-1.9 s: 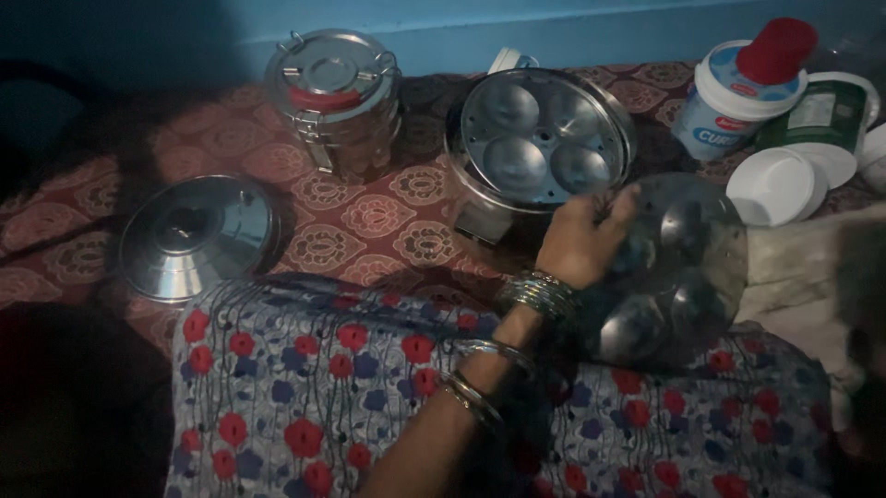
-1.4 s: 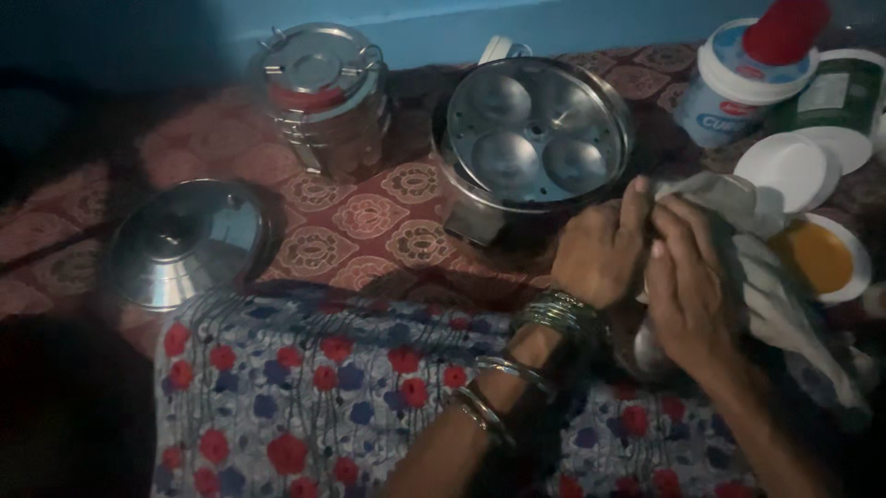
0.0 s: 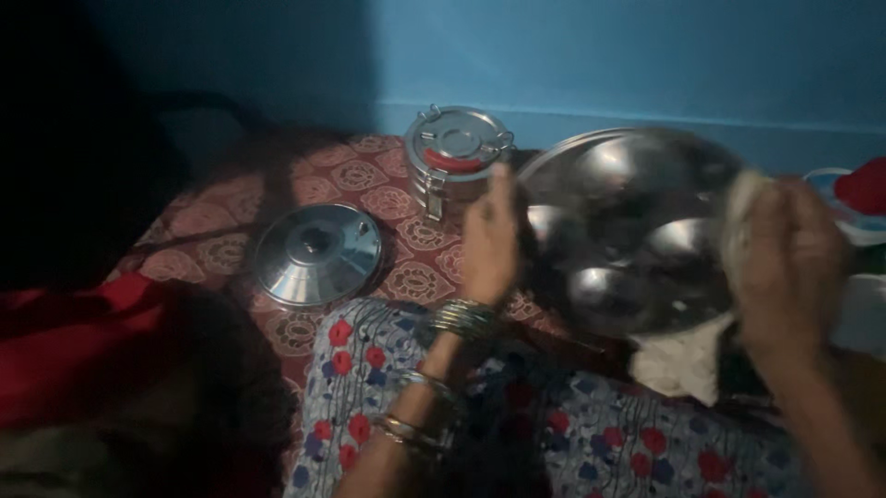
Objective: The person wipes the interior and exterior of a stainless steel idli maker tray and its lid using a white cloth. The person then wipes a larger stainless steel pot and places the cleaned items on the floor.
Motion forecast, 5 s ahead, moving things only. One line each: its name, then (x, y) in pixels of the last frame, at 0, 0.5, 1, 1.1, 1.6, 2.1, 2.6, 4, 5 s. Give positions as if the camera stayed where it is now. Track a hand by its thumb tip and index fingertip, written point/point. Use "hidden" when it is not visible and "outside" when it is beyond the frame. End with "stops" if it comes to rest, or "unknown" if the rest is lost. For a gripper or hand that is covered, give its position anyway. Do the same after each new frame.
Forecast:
steel idli tray: (630, 232) (482, 289) (458, 239) (457, 241) (474, 261) (463, 264) (450, 254) (420, 225) (442, 244)
white cloth: (699, 325) (570, 303) (541, 309) (534, 304) (548, 305) (531, 268) (517, 288) (462, 269) (487, 285)
left hand: (506, 170)/(531, 216) (423, 214)/(450, 229) (410, 224)/(421, 208) (409, 217)/(416, 205) (435, 226)/(439, 204) (412, 217)/(423, 208) (400, 210)/(429, 201) (400, 219)/(426, 216) (409, 233)/(414, 233)
right hand: (763, 195)/(740, 235) (582, 256)/(570, 258) (444, 266)/(439, 241) (454, 277)/(449, 252) (481, 175)/(486, 190) (451, 196)/(449, 174) (447, 240)/(443, 215) (459, 288)/(449, 263) (483, 296)/(466, 274)

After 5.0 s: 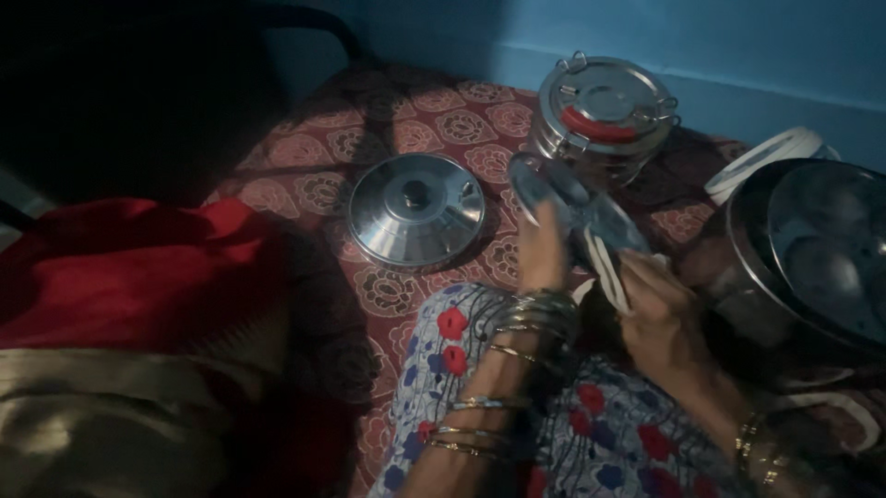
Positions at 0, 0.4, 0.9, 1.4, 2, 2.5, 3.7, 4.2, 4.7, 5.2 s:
steel idli tray: (579, 219) (582, 234) (560, 247) (490, 216) (498, 234) (532, 248) (518, 248) stops
steel idli tray: (844, 252) (844, 252) (844, 252) (844, 252) (844, 252) (844, 252) outside outside (722, 177) (589, 192)
white cloth: (609, 274) (621, 281) (631, 318) (623, 319) (623, 319) (623, 319) (623, 319) (623, 319) (623, 319) (636, 316)
left hand: (542, 199)/(538, 198) (545, 209)/(534, 212) (517, 194)/(527, 221) (424, 191)/(458, 197) (458, 221)/(451, 232) (500, 199)/(466, 194) (829, 228)/(788, 176) (867, 175)/(824, 163) (574, 155)/(565, 127) (490, 154)/(506, 178)
right hand: (627, 293)/(611, 263) (646, 304)/(632, 265) (634, 305)/(637, 264) (554, 240)/(550, 226) (557, 263)/(560, 242) (566, 239)/(569, 212) outside outside (855, 218)/(879, 171) (645, 300)/(662, 285)

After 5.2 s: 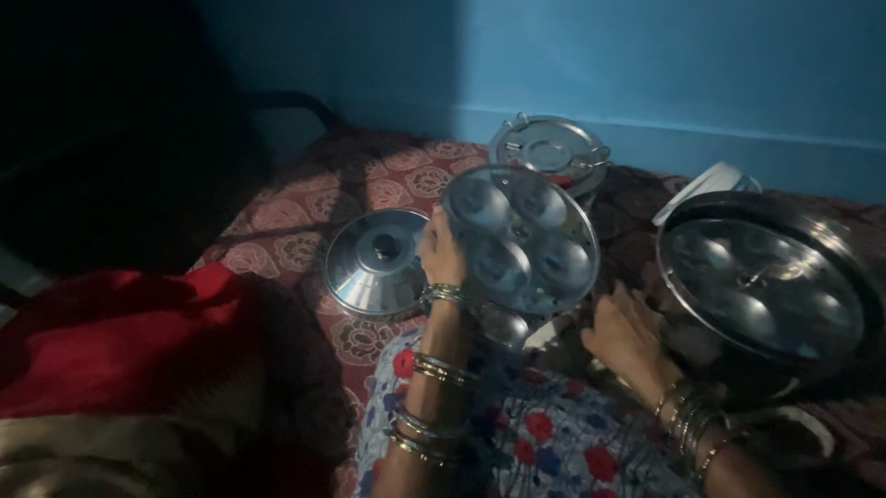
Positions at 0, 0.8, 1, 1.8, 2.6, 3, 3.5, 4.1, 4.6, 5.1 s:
steel idli tray: (519, 238) (579, 275) (576, 276) (665, 296) (585, 272) (558, 316) (564, 301) (567, 310) (585, 315) (583, 316)
white cloth: (595, 346) (700, 347) (704, 346) (771, 378) (722, 285) (618, 300) (619, 339) (631, 320) (660, 351) (654, 306)
left hand: (436, 210)/(454, 229) (487, 232)/(494, 257) (484, 238)/(509, 247) (593, 267)/(577, 249) (513, 264)/(505, 227) (523, 253)/(525, 257) (534, 244)/(541, 263) (544, 245)/(552, 263) (569, 262)/(571, 276) (568, 267)/(564, 265)
right hand: (588, 330)/(602, 314) (731, 336)/(746, 322) (748, 340)/(787, 317) (863, 339)/(867, 307) (808, 199)/(784, 182) (568, 292)/(556, 268) (576, 283)/(568, 264) (585, 249)/(588, 233) (627, 221)/(627, 244) (626, 220)/(627, 220)

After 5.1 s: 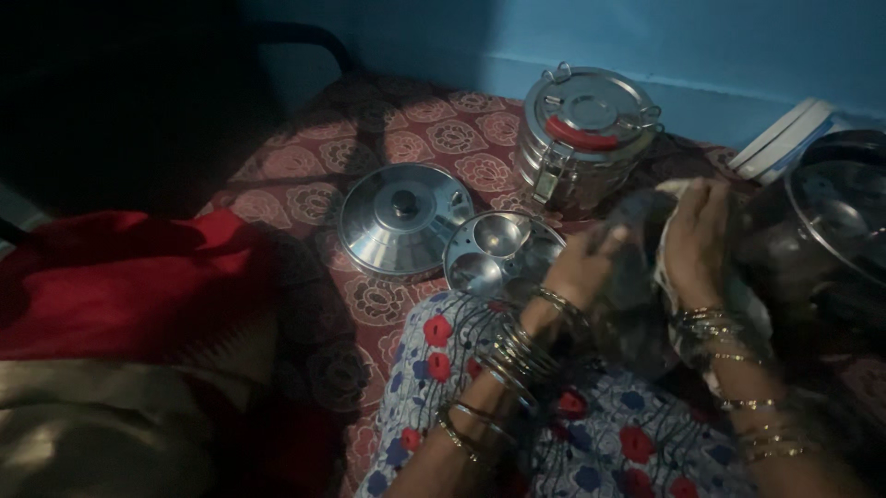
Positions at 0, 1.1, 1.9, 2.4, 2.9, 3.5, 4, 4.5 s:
steel idli tray: (631, 284) (610, 260) (620, 263) (636, 244) (647, 237) (651, 220) (641, 212) (623, 219)
white cloth: (699, 277) (634, 241) (653, 202) (679, 252) (695, 264) (714, 277) (718, 278) (703, 290)
left hand: (622, 229)/(611, 227) (590, 188)/(602, 207) (620, 221)/(628, 207) (594, 193)/(607, 196) (593, 182)/(635, 200) (577, 169)/(626, 181) (561, 160)/(606, 170) (546, 176)/(595, 190)
right hand: (694, 178)/(691, 179) (642, 207)/(633, 176) (655, 184)/(654, 166) (664, 213)/(666, 195) (694, 229)/(703, 208) (704, 238)/(713, 216) (702, 225)/(705, 204) (714, 228)/(717, 206)

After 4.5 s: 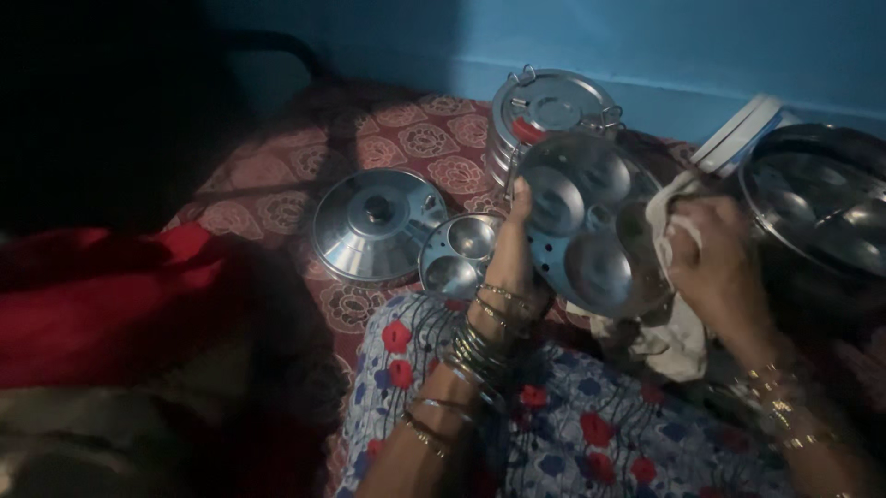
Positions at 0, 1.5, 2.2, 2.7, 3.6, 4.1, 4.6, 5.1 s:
steel idli tray: (592, 224) (623, 307) (590, 242) (587, 243) (584, 229) (582, 233) (583, 237) (591, 250)
white cloth: (671, 290) (668, 287) (654, 287) (633, 296) (652, 301) (616, 283) (621, 310) (672, 281)
left hand: (516, 184)/(566, 196) (584, 239)/(594, 240) (531, 193)/(550, 198) (521, 198)/(549, 209) (506, 204)/(546, 209) (518, 194)/(560, 199) (505, 195)/(553, 211) (516, 186)/(563, 199)
right hand: (679, 230)/(681, 209) (612, 210)/(599, 196) (637, 277)/(639, 238) (628, 276)/(631, 250) (590, 293)/(583, 271) (608, 228)/(601, 199) (578, 294)/(576, 273) (666, 241)/(669, 223)

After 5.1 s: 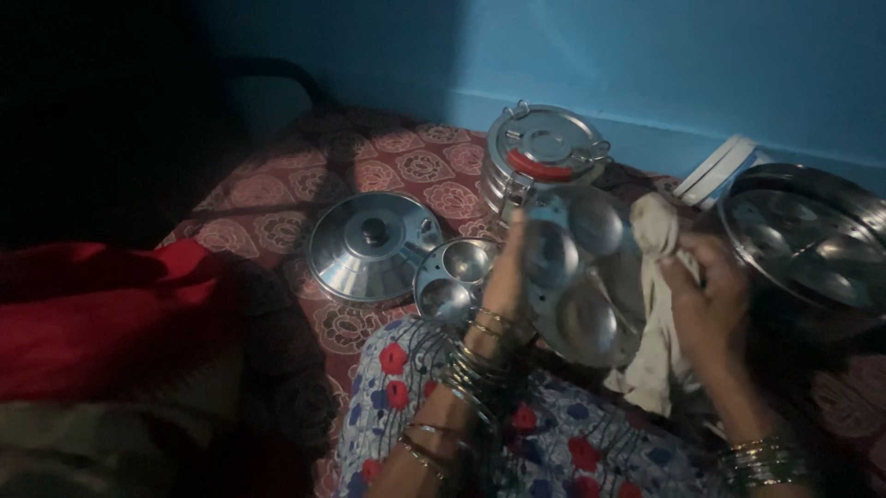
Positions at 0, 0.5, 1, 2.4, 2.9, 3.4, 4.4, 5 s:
steel idli tray: (581, 274) (584, 277) (602, 269) (580, 254) (578, 261) (611, 263) (583, 311) (611, 316)
white cloth: (658, 304) (632, 313) (636, 329) (614, 322) (621, 345) (672, 342) (630, 329) (672, 369)
left hand: (510, 212)/(554, 225) (532, 219)/(563, 236) (534, 219)/(569, 234) (500, 210)/(541, 219) (503, 212)/(539, 240) (533, 213)/(536, 216) (574, 252)/(556, 283) (604, 261)/(579, 271)
right hand: (651, 266)/(654, 249) (619, 260)/(613, 242) (575, 261)/(568, 243) (608, 306)/(605, 281) (554, 336)/(546, 301) (675, 300)/(677, 286) (625, 268)/(628, 252) (668, 238)/(654, 267)

